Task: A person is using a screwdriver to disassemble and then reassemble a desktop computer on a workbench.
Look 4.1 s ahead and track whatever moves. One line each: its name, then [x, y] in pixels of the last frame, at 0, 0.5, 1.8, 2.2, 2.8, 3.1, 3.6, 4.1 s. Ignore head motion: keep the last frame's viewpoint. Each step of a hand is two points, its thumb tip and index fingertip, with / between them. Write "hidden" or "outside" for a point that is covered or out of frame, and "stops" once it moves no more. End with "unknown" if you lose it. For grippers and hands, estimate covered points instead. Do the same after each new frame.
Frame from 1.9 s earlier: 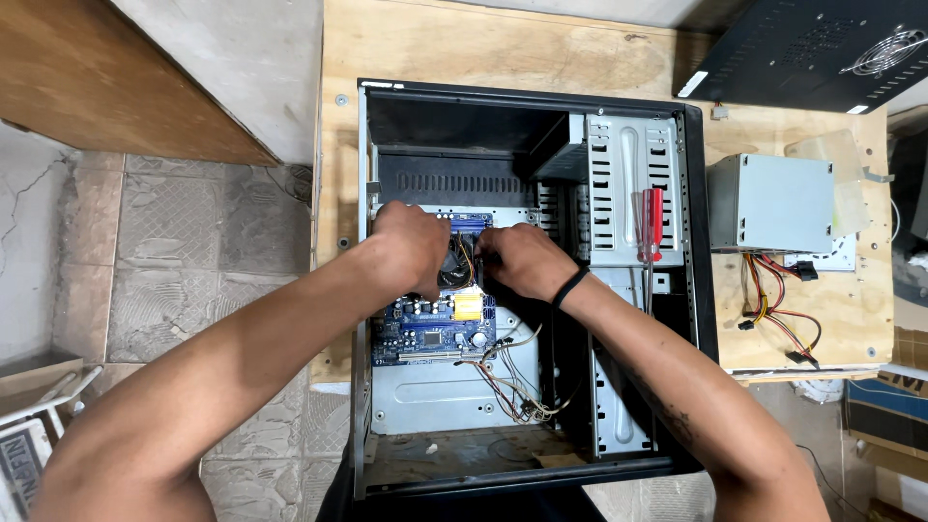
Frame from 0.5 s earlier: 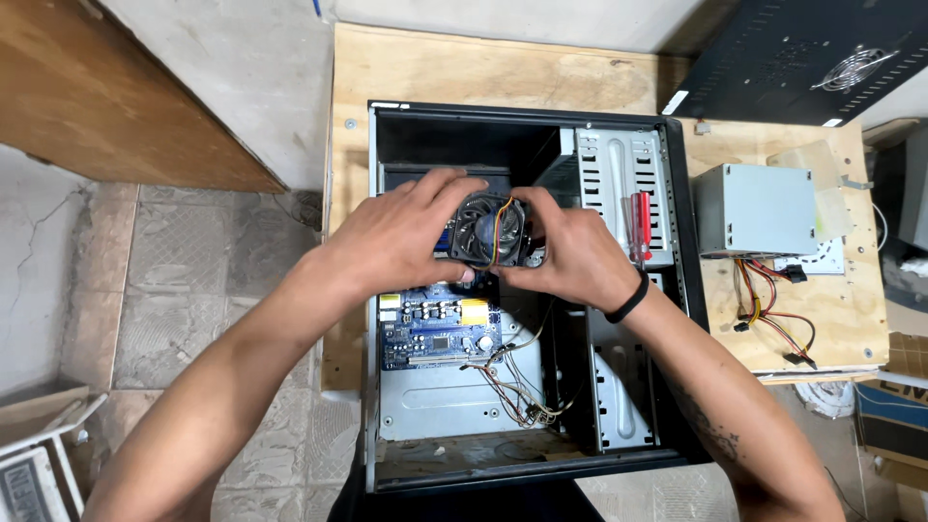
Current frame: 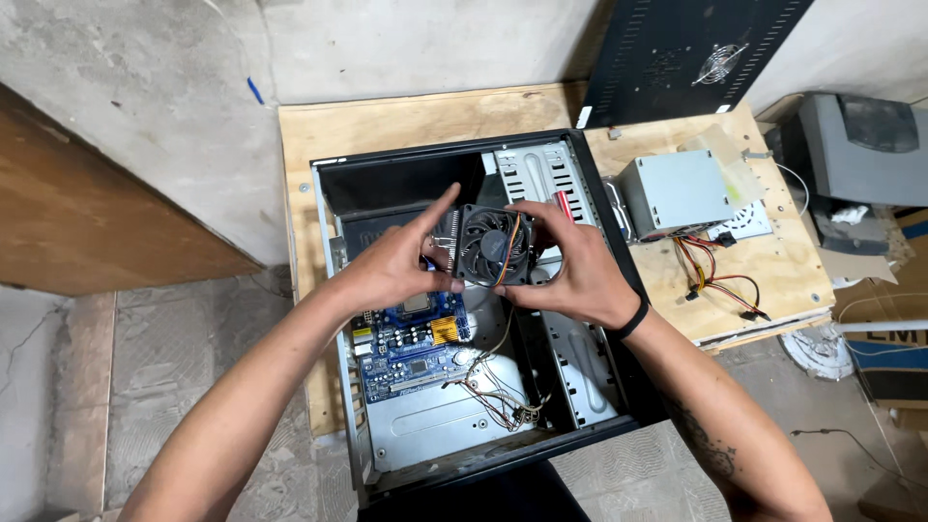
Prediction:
black CPU cooler fan: [490, 246] [584, 288] [655, 288] [616, 279] [620, 265] [630, 263] hidden hidden
left hand: [462, 295]/[457, 190] [547, 232]/[554, 247] [706, 217]/[687, 186] [624, 289]/[593, 234] [570, 343]/[537, 297] [504, 350]/[468, 320] [315, 375]/[297, 358] [392, 270]/[393, 258]
right hand: [503, 289]/[504, 201] [592, 326]/[597, 244] [668, 312]/[653, 262] [629, 302]/[615, 256] [633, 286]/[628, 243] [655, 288]/[643, 238] [654, 278]/[648, 265] [519, 286]/[509, 274]

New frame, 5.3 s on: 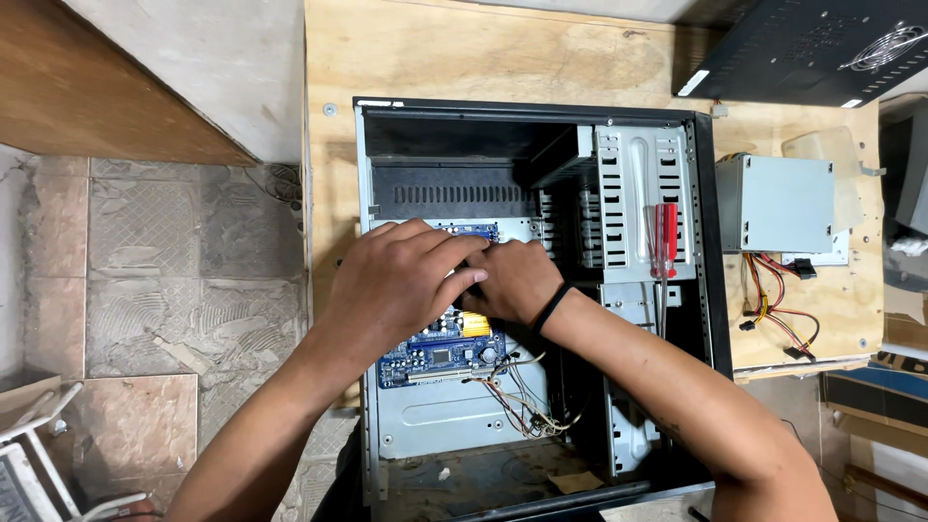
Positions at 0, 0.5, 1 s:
right hand: [461, 292]/[484, 261] [463, 277]/[469, 253] [452, 279]/[456, 265]

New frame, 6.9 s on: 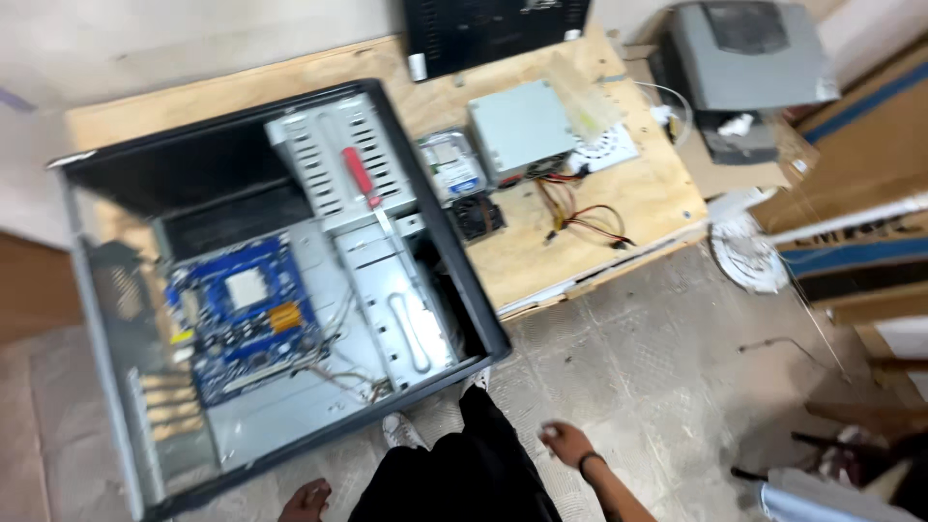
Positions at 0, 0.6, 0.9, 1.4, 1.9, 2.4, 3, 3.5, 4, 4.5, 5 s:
red-handled screwdriver: [377, 210] [377, 210] [377, 210] [377, 210] [371, 175] [393, 188] [362, 5] outside outside outside outside
left hand: [327, 475]/[322, 481] [239, 516]/[243, 508] [242, 496]/[247, 489] [150, 507]/[153, 491] [23, 302]/[19, 295] [165, 193]/[163, 179] outside outside outside outside outside
right hand: [535, 432]/[537, 428] [555, 339]/[552, 341] [481, 229]/[478, 224] [365, 104]/[360, 105] [364, 214]/[374, 154] [390, 194]/[376, 148] [370, 22]/outside [367, 24]/outside [348, 8]/outside outside/[339, 6] outside

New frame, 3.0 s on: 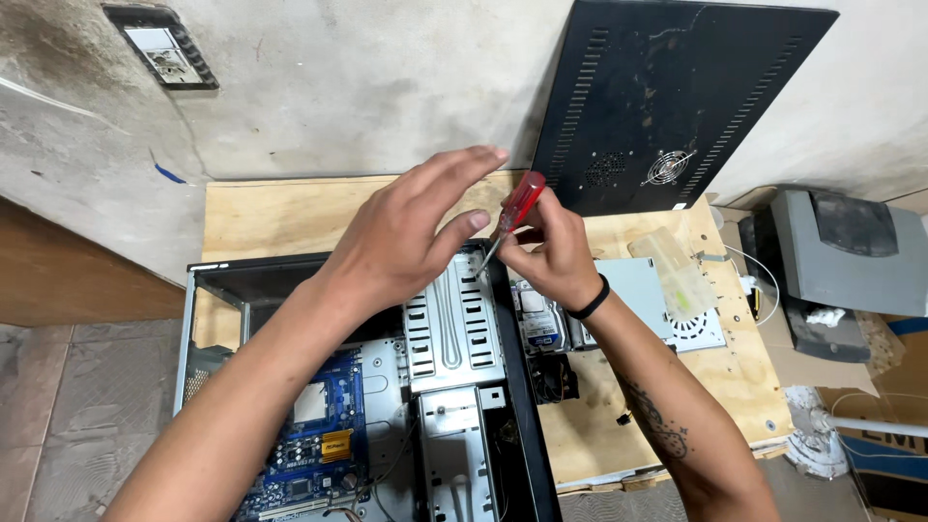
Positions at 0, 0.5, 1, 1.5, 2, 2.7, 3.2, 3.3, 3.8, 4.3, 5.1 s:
red-handled screwdriver: [506, 225] [504, 220] [501, 218] [500, 207] [496, 224] [495, 221] [482, 214] [484, 232] [501, 213] [486, 239] [486, 240]
left hand: [483, 214]/[501, 158] [495, 198]/[544, 175] [519, 201]/[530, 183] [525, 194]/[524, 160] [527, 192]/[532, 178] [521, 186]/[534, 178] [518, 177]/[480, 171] [539, 175]/[490, 172] [505, 185]/[544, 180] [538, 175]/[486, 172] [529, 174]/[487, 175]
right hand: [508, 234]/[508, 201] [502, 231]/[505, 197] [493, 227]/[499, 205] [504, 205]/[482, 212] [491, 189]/[471, 188] [502, 195]/[492, 202] [503, 199]/[492, 160] [486, 218]/[502, 174] [517, 188]/[488, 177] [477, 220]/[490, 172] [475, 218]/[494, 177]

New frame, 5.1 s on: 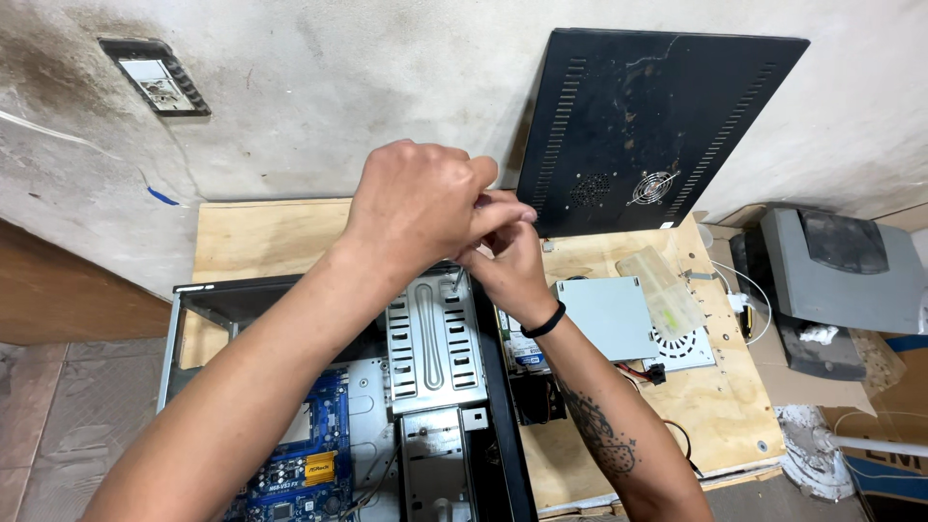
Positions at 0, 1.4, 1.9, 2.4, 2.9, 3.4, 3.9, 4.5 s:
red-handled screwdriver: [464, 264] [473, 241] [488, 223] [552, 226] [594, 245] [613, 342] [690, 423] [633, 449]
left hand: [503, 200]/[463, 201] [489, 204]/[479, 197] [428, 245]/[431, 237] [445, 282]/[447, 287] [486, 272]/[474, 275] [583, 306]/[578, 320] [431, 421]/[444, 399] [201, 447]/[201, 440]
right hand: [455, 241]/[475, 201] [449, 241]/[464, 208] [500, 215]/[487, 169] [567, 217]/[561, 166] [584, 245]/[568, 220] [584, 318]/[585, 314] [654, 420]/[666, 416] [623, 454]/[618, 444]

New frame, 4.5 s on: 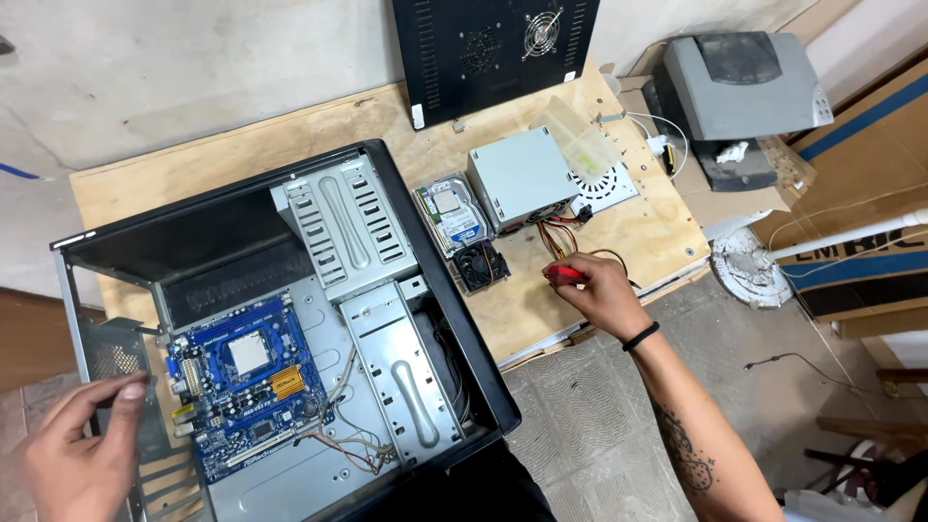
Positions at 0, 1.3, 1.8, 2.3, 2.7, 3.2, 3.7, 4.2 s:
red-handled screwdriver: [563, 274] [463, 184] [556, 199] [526, 299] [519, 298] [510, 310] stops
silver optical drive with yellow label: [280, 202] [280, 202] [280, 202] [280, 202] [280, 202] [280, 202] [308, 203] [331, 201]
right hand: [555, 282]/[550, 275] [450, 210]/[436, 202] [545, 199]/[547, 162] [528, 281]/[538, 257] [518, 277]/[525, 257] [406, 203]/[417, 173] [358, 217]/[373, 192] [352, 219]/[347, 162]

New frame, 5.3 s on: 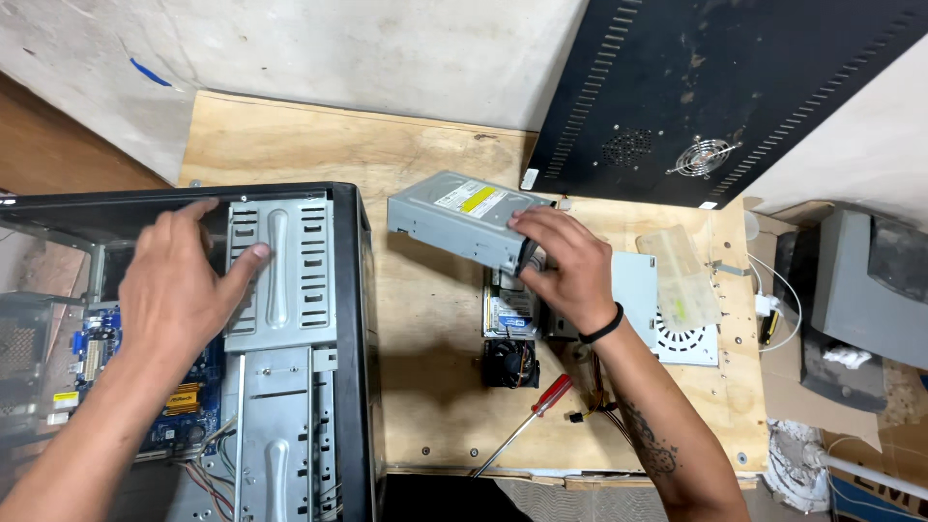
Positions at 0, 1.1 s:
silver optical drive with yellow label: [467, 220] [502, 466]
left hand: [261, 246]/[208, 202] outside/[428, 458]
right hand: [515, 250]/[512, 225] outside/[580, 459]

